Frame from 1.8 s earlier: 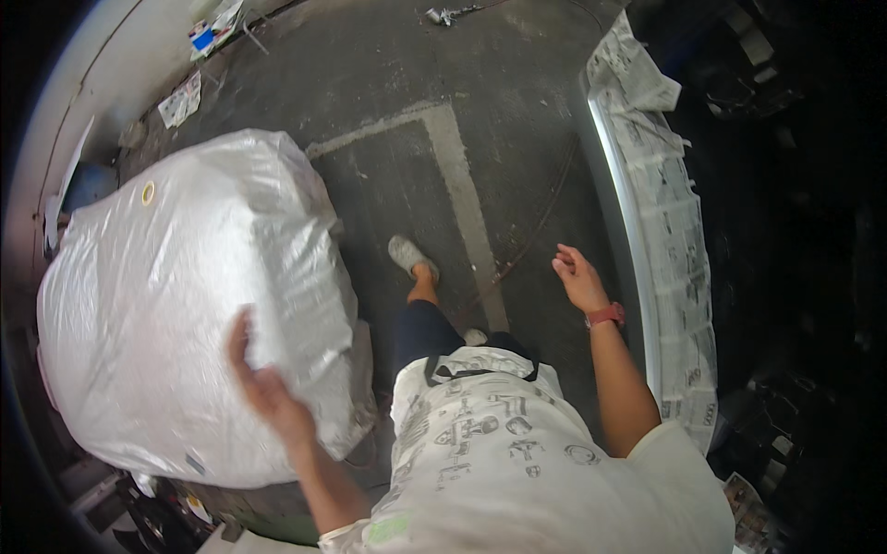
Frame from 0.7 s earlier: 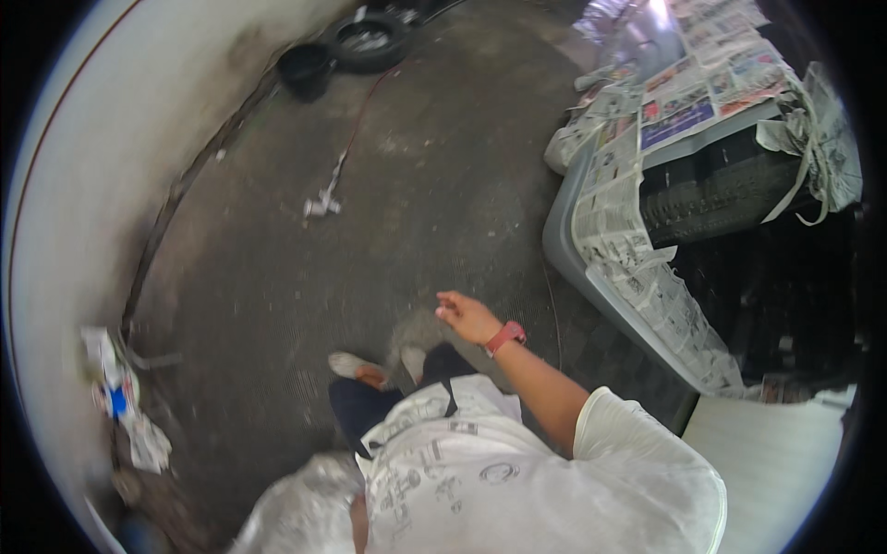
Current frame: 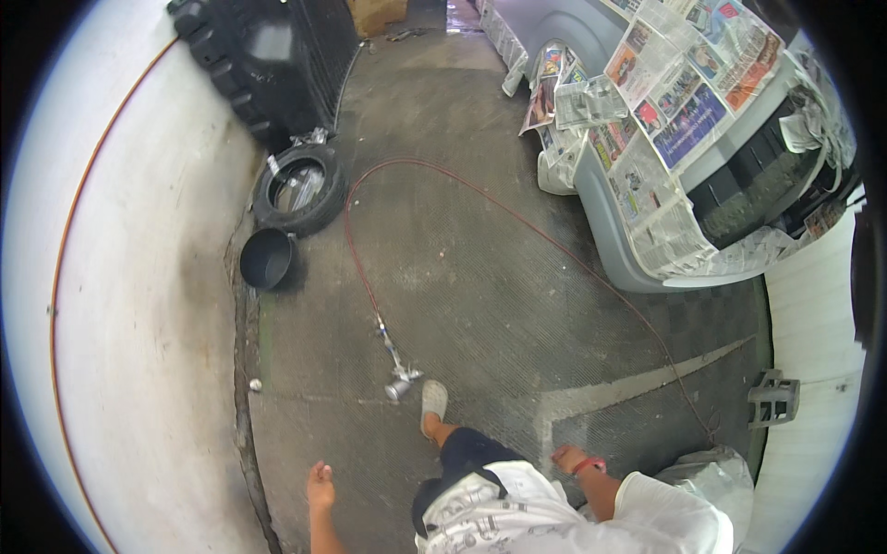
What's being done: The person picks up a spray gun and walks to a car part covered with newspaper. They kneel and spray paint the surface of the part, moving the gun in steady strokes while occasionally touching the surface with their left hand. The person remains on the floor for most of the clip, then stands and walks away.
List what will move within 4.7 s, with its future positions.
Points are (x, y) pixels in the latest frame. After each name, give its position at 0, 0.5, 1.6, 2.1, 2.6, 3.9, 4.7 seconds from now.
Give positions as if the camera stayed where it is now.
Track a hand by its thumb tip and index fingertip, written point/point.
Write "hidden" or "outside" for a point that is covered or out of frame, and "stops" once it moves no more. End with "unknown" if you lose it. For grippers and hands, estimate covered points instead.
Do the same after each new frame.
metal spray gun with paint cup: (402, 377) (402, 377) (434, 373) (553, 456) (643, 480) (808, 380) (823, 339)
red air hose: (437, 168) (437, 168) (483, 196) (537, 260) (582, 283) (734, 381) (766, 354)
left hand: (331, 467)/(322, 463) (378, 401)/(379, 390) (407, 365)/(409, 355) (514, 451)/(512, 434) (614, 454)/(599, 441) (773, 361)/(766, 363) (804, 339)/(796, 355)
right hand: (547, 455)/(555, 450) (416, 448)/(439, 437) (398, 444)/(422, 439) (529, 439)/(541, 450) (647, 471)/(642, 481) (813, 388)/(805, 374) (827, 342)/(819, 335)

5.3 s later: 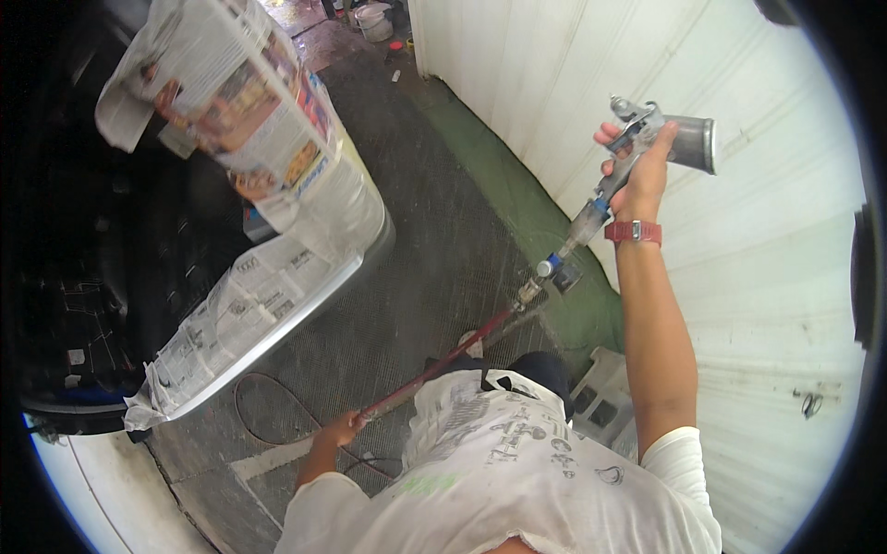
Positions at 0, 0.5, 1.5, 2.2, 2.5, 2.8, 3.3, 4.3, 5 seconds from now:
metal spray gun with paint cup: (643, 133) (520, 27) outside outside outside outside outside (309, 35) (311, 40)
red air hose: (437, 368) (458, 318) (410, 208) (351, 132) (344, 116) (353, 102) (377, 53) (334, 19) (372, 25)
white plastic bucket: (374, 21) (374, 21) (374, 21) (374, 21) (374, 21) (374, 21) (374, 21) (374, 21) (407, 28)
left hand: (363, 420)/(355, 419) (441, 402)/(438, 408) (478, 224)/(494, 232) (403, 120)/(416, 124) (382, 102)/(393, 104) (387, 85)/(397, 86) (377, 42)/(378, 57) (310, 31)/(309, 39) (315, 38)/(317, 39)
right hand: (674, 125)/(628, 117) (533, 13)/(509, 28) outside/(378, 0) outside outside outside outside (326, 19)/(329, 26) (416, 32)/(423, 33)

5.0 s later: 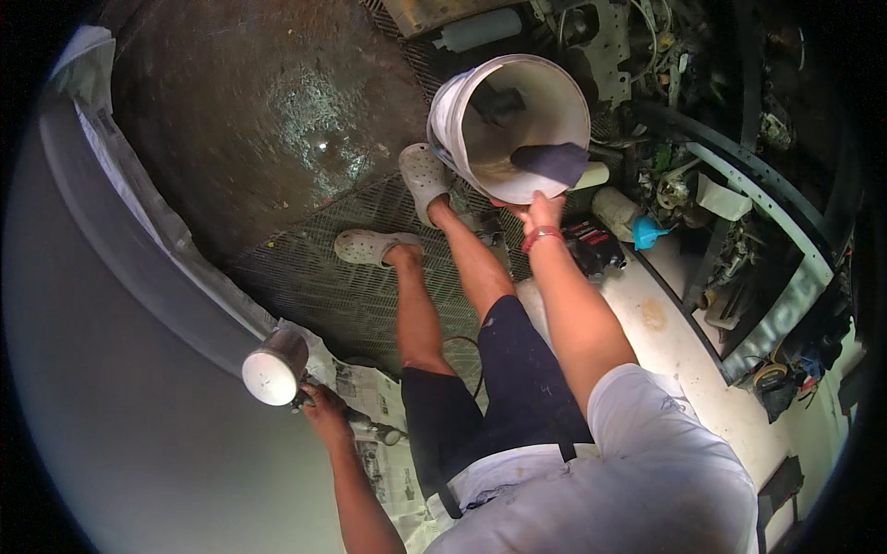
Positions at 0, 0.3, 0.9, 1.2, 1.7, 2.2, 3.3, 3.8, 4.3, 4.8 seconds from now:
metal spray gun with paint cup: (288, 382) (292, 377) (255, 287) (183, 222) (161, 278) (180, 246) (149, 225) (146, 207) (154, 199) (195, 244)
red air hose: (475, 352) (468, 348) (370, 421) (299, 466) (267, 439) (292, 316) (308, 282) hidden hidden hidden
white plastic bucket: (510, 129) (531, 142) (497, 140) stops
left hand: (299, 381)/(323, 398) (303, 379)/(319, 399) (279, 318)/(266, 303) (189, 339)/(199, 238) (236, 362)/(215, 304) (223, 257)/(196, 260) (171, 241)/(134, 243) (261, 246)/(233, 237) (246, 247)/(224, 237) (236, 247)/(215, 245)
right hand: (534, 192)/(544, 184) (578, 182)/(594, 172) (434, 260)/(428, 220) (211, 298)/(215, 236) (181, 306)/(164, 279) (196, 267)/(176, 245) (148, 218)/(165, 236) (154, 213)/(168, 220) (162, 218)/(153, 189) (204, 293)/(180, 236)

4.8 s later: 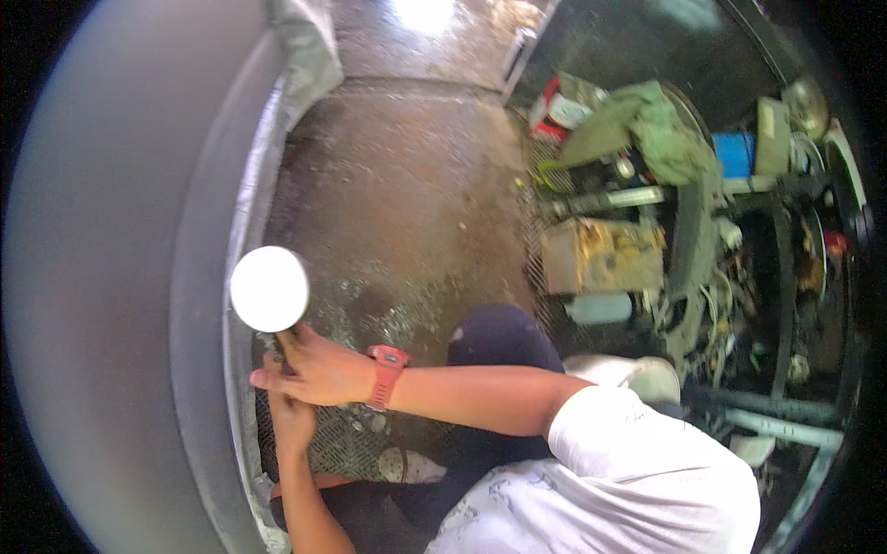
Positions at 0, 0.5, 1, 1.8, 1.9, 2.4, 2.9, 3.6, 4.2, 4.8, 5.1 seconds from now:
metal spray gun with paint cup: (274, 330) (303, 229) (382, 209) (387, 223) (387, 226) (401, 223) (337, 221) (296, 171) (311, 153) (344, 90) (341, 51)
red air hose: hidden hidden hidden hidden hidden hidden (401, 427) (365, 414) (337, 404) (389, 309) (434, 281)
white plastic bucket: (631, 377) (615, 398) (611, 404) (614, 448) (619, 451) (591, 539) hidden hidden hidden hidden hidden
left hand: (304, 373)/(280, 351) (319, 269)/(321, 268) (387, 238)/(385, 243) (394, 259)/(385, 259) (395, 261)/(381, 257) (415, 244)/(413, 243) (300, 268)/(366, 246) (281, 309)/(256, 297) (458, 523)/(432, 549) (307, 268)/(260, 237) (276, 251)/(241, 205)
right hand: (258, 381)/(273, 307) (605, 327)/(606, 272) (631, 452)/(623, 453) (657, 471)/(661, 477) (662, 472)/(668, 475) (637, 390)/(671, 317) (328, 285)/(352, 230) (278, 184)/(297, 157) (304, 135)/(302, 157) (359, 69)/(332, 106) (353, 29)/(322, 73)

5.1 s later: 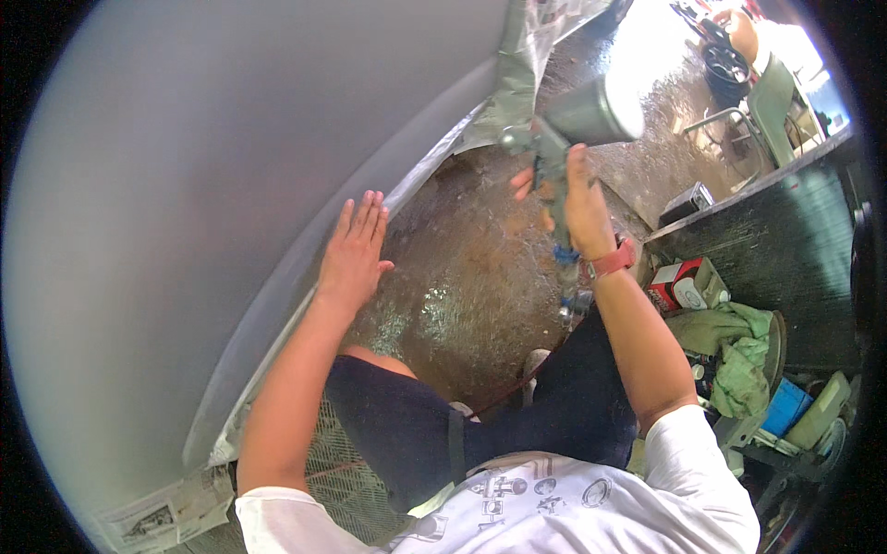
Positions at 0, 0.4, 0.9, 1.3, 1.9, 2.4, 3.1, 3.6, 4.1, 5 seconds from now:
metal spray gun with paint cup: (554, 150) (512, 180) (533, 159) (547, 154) (575, 144) (548, 164) (480, 189) (444, 236) (406, 324) (363, 320)
red air hose: (502, 397) (528, 376) (560, 349) (569, 339) (591, 294) (537, 344) (495, 373) (270, 507) (282, 508) (278, 514)
left hand: (391, 264)/(384, 207) (417, 182)/(425, 129) (377, 238)/(391, 185) (385, 205)/(409, 165) (421, 123)/(418, 69) (480, 53)/(477, 1) (295, 166)/(219, 149) (213, 359)/(167, 380) (380, 221)/(332, 192) (451, 355)/(452, 333)
right hand: (578, 143)/(526, 151) (537, 169)/(491, 175) (559, 153)/(505, 170) (572, 149)/(518, 161) (613, 146)/(545, 130) (599, 171)/(522, 149) (528, 192)/(461, 172) (492, 233)/(424, 217) (449, 340)/(392, 297) (398, 348)/(344, 277)

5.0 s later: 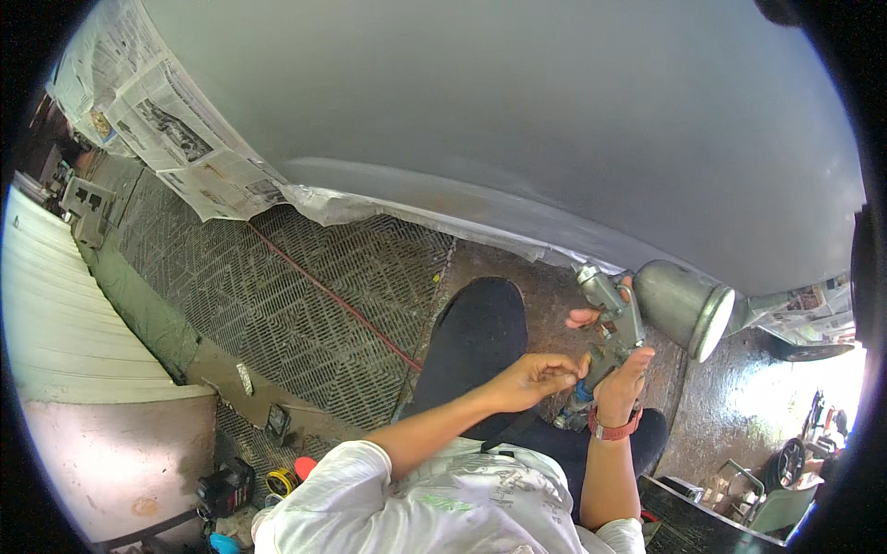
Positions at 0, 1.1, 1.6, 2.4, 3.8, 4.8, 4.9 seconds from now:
metal spray gun with paint cup: (624, 316) (625, 345) (620, 347) (602, 333) (597, 338) (627, 354) (615, 350)
red air hose: (333, 296) (323, 294) (310, 282) (375, 332) (306, 275) (326, 285) (314, 271)
left hand: (572, 382)/(580, 373) (542, 167)/(478, 116) (405, 148)/(360, 126) (344, 172)/(309, 160) (322, 167)/(326, 188) (421, 187)/(461, 206) (353, 176)/(394, 193)
right hand: (654, 354)/(622, 282) (657, 388)/(619, 311) (648, 389)/(616, 316) (626, 355)/(600, 312) (622, 367)/(597, 318) (650, 383)/(628, 330) (637, 379)/(615, 330)

